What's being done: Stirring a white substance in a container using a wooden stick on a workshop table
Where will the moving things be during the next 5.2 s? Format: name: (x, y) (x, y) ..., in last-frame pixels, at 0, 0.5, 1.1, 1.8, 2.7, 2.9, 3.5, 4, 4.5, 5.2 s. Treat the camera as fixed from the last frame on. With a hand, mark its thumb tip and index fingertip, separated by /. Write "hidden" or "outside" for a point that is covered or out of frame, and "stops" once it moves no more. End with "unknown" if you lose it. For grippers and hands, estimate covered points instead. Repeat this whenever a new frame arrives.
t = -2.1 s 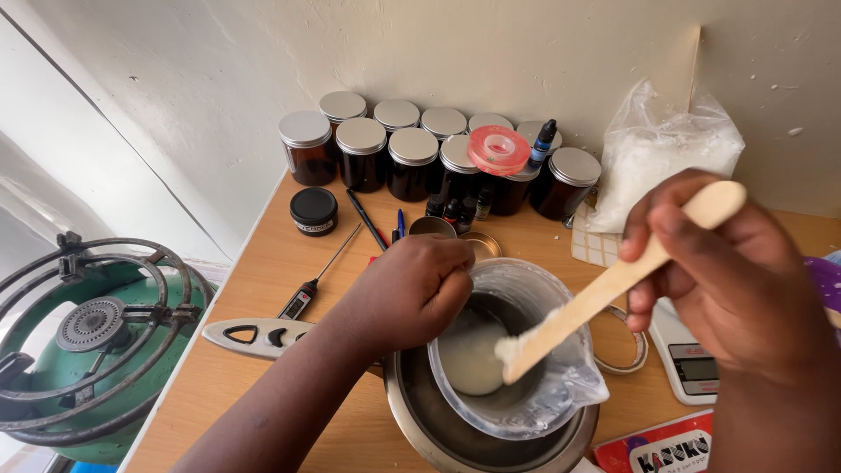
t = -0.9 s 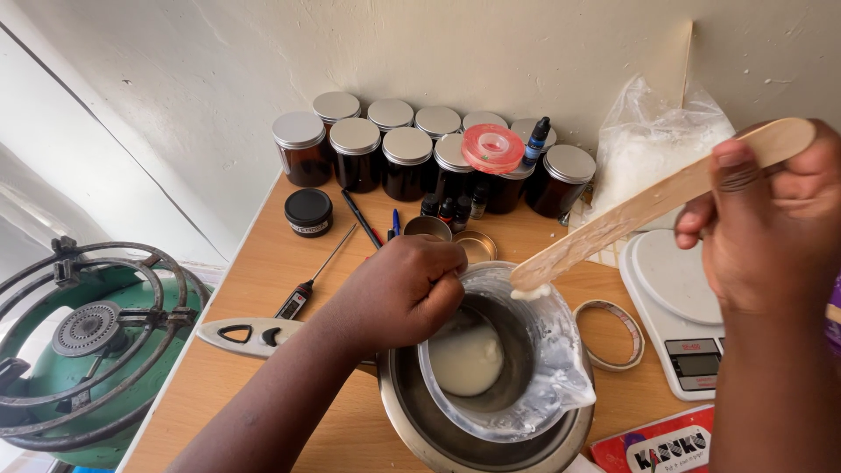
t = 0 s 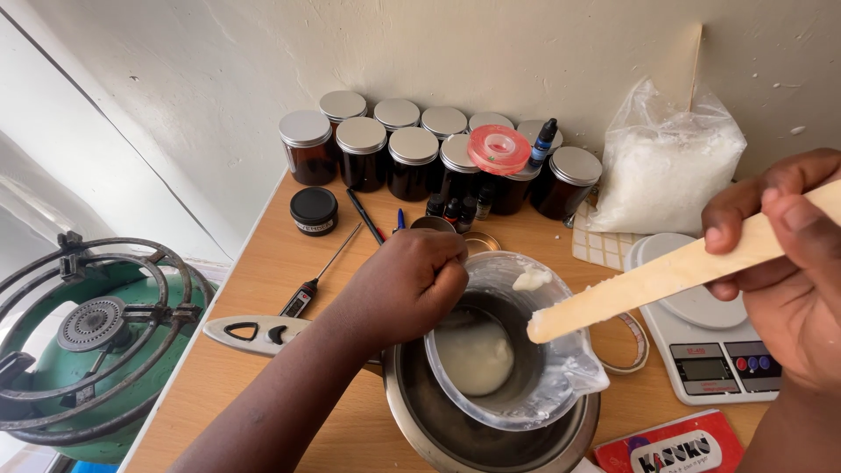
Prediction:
wooden stirring stick: (696, 265) (702, 270) (685, 240) (510, 322) (527, 347) (547, 317) (525, 312) (531, 299) (530, 329) (497, 328)
left hand: (452, 267)/(438, 285) (452, 266)/(437, 286) (453, 268)/(435, 286) (461, 283)/(444, 292) stops
right hand: (786, 203)/(772, 204) (775, 215)/(748, 225) (736, 194)/(724, 201) (515, 324)/(512, 313) (532, 334)/(513, 337) (558, 316)/(535, 306) (540, 310)/(512, 296) (547, 288)/(526, 285) (539, 299)/(522, 315) (507, 326)/(488, 317)

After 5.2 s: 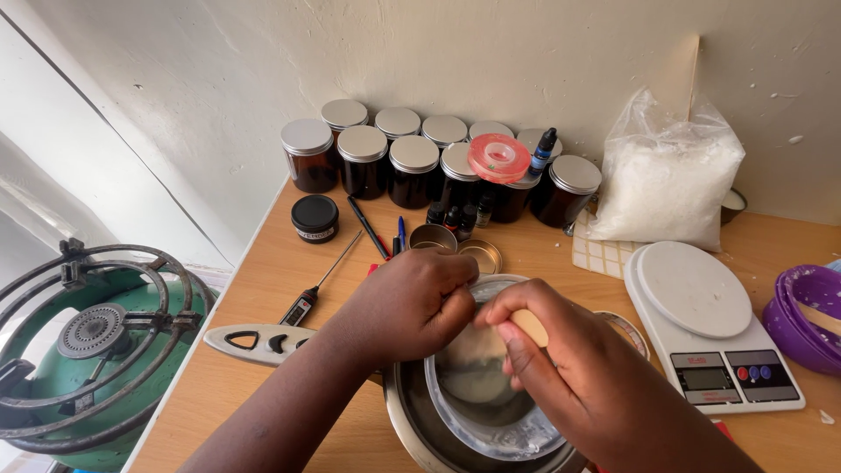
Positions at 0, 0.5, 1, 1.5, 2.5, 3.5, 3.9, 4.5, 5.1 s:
wooden stirring stick: (497, 339) (513, 329) (499, 348) (519, 343) (498, 358) (525, 317) (544, 334) (527, 323) (507, 323)
right hand: (507, 338)/(488, 328) (520, 333)/(501, 319) (512, 331)/(498, 337) (530, 329)/(514, 331) (507, 347)/(488, 345) (540, 307)/(521, 304) (554, 312)/(539, 320) (546, 323)/(523, 307) (526, 332)/(507, 315)

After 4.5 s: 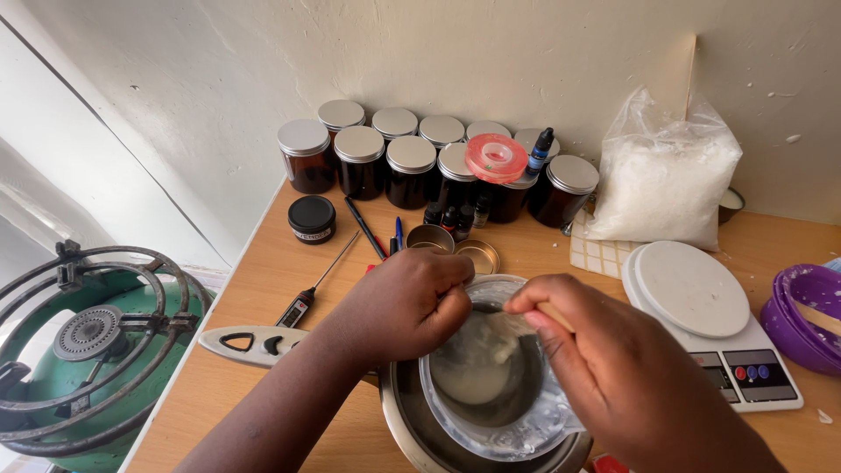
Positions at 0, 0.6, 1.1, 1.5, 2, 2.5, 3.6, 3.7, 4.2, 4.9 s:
wooden stirring stick: (523, 322) (503, 323) (525, 353) (488, 350) (493, 332) (511, 317) (520, 319) (521, 313) (528, 304) (531, 323)
right hand: (542, 322)/(520, 306) (522, 331)/(503, 314) (530, 323)/(518, 339) (499, 340)/(485, 340) (502, 334)/(485, 328) (526, 321)/(506, 309) (517, 314)/(508, 305) (519, 310)/(507, 303) (512, 294)/(513, 301) (519, 311)/(545, 341)

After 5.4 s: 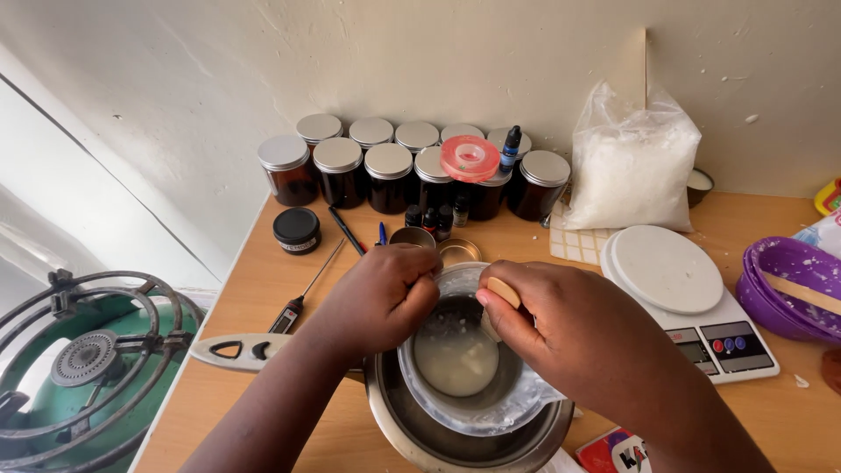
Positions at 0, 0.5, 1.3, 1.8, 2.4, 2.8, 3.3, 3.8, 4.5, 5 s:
wooden stirring stick: (495, 306) (512, 303) (477, 339) (482, 347) (477, 321) (470, 328) (500, 314) (489, 310) (504, 317) (494, 323)
right hand: (485, 298)/(515, 321) (499, 295)/(505, 302) (476, 322)/(475, 334) (476, 329)/(489, 347) (479, 302)/(484, 320) (478, 309)/(475, 313) (497, 298)/(507, 312) (493, 292)/(495, 308) (500, 301)/(508, 320) (489, 305)/(510, 328)

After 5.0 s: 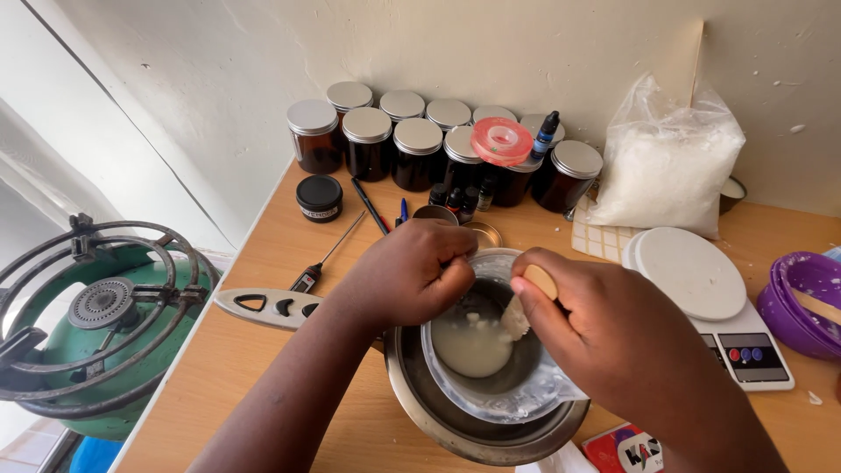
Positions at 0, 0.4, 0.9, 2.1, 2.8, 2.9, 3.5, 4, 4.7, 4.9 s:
wooden stirring stick: (526, 302) (505, 330) (535, 297) (552, 285) (497, 312) (513, 310) (500, 288) (504, 292) (491, 309) (513, 322)
right hand: (523, 283)/(540, 308) (498, 312)/(505, 330) (530, 285)/(544, 303) (560, 265)/(557, 279) (500, 295)/(503, 311) (514, 288)/(526, 313) (505, 283)/(502, 288) (508, 281)/(505, 287) (492, 297)/(479, 300) (511, 302)/(536, 328)

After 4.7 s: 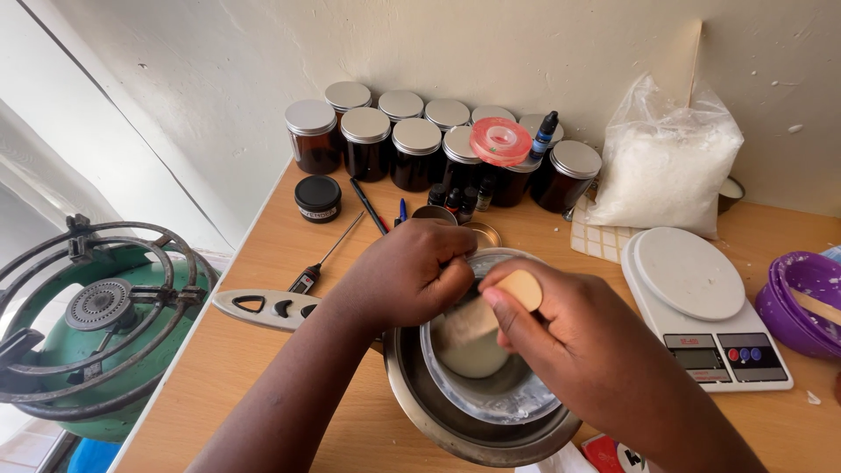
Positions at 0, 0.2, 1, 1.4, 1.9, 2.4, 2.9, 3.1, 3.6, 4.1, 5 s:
wooden stirring stick: (490, 310) (513, 323) (487, 316) (534, 296) (527, 316) (501, 320) (492, 325) (525, 316) (491, 323) (492, 288) (504, 294)
right hand: (491, 299)/(478, 301) (510, 303)/(535, 329) (499, 304)/(487, 302) (537, 279)/(542, 294) (523, 298)/(543, 319) (501, 308)/(502, 315) (501, 315)/(489, 310) (523, 302)/(535, 319) (493, 314)/(488, 321) (496, 284)/(488, 274) (502, 293)/(517, 313)

